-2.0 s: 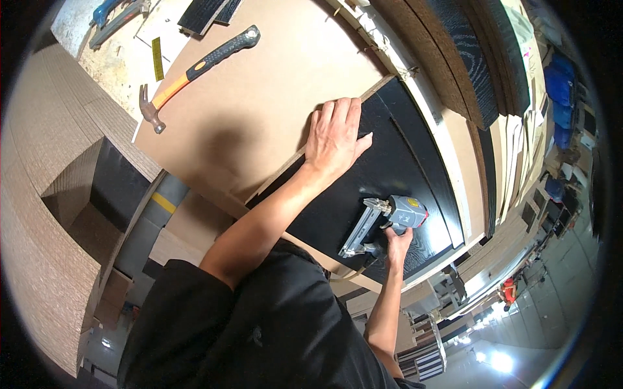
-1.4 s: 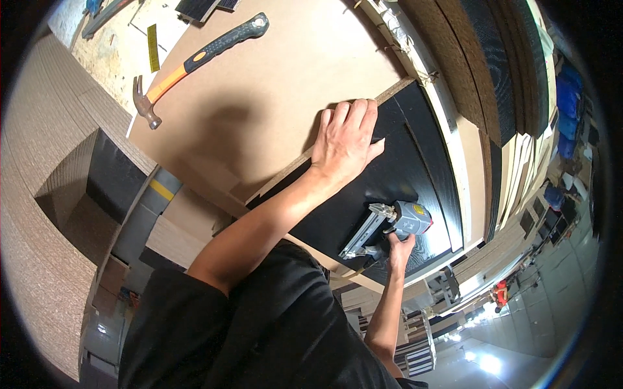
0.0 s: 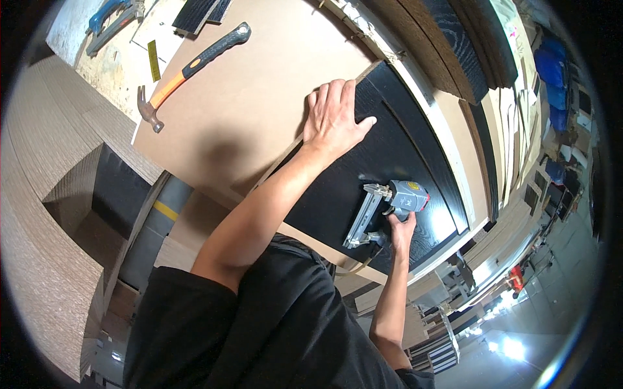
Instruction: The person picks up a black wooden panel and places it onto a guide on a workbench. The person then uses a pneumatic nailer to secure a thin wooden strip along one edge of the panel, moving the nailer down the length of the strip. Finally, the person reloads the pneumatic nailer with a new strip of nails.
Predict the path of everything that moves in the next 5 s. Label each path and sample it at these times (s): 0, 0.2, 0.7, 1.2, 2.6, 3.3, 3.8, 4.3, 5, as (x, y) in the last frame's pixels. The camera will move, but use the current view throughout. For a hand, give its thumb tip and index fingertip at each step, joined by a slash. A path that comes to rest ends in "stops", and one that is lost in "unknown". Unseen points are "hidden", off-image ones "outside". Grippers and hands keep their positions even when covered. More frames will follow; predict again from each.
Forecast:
grey pneumatic nailer: (393, 204) (392, 202) (394, 205) (445, 179) (413, 133) (381, 254) (365, 255) (368, 249) (378, 180)
short black wooden strip: (313, 141) (312, 141) (311, 141) (313, 143) (313, 144) (325, 135) (313, 131) (320, 136) hidden
left hand: (366, 119)/(353, 81) (364, 115)/(352, 82) (363, 113)/(349, 80) (365, 115)/(351, 82) (365, 117)/(354, 83) (361, 86)/(347, 77) (273, 185)/(263, 169) (293, 185)/(269, 166) unknown
right hand: (391, 216)/(400, 204) (390, 214)/(398, 204) (389, 221)/(392, 212) (433, 198)/(433, 182) (402, 156)/(405, 141) (364, 267)/(372, 257) (350, 268)/(355, 264) (353, 266)/(364, 254) (367, 207)/(368, 201)

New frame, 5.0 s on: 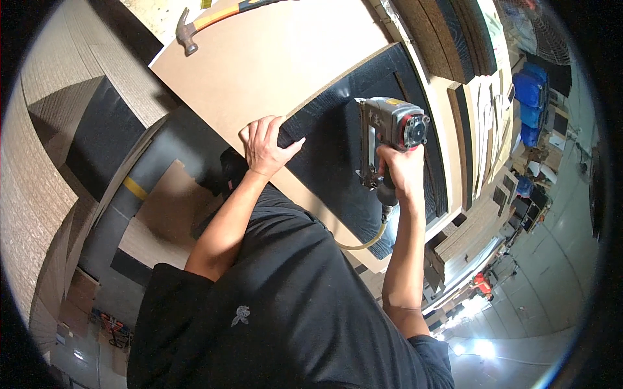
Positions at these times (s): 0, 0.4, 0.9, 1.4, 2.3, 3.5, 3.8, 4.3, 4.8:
grey pneumatic nailer: (392, 128) (388, 118) (388, 119) (385, 123) (340, 158) (349, 235) (343, 243) (333, 251) (339, 257)
short black wooden strip: hidden hidden hidden hidden (445, 27) (445, 27) (450, 26) (430, 29) (379, 185)
right hand: (382, 152)/(382, 147) (380, 139)/(378, 134) (379, 142)/(377, 130) (377, 145)/(375, 137) (335, 181)/(338, 175) (335, 244)/(348, 239) (327, 248)/(340, 246) (319, 253)/(326, 251) (327, 258)/(327, 260)

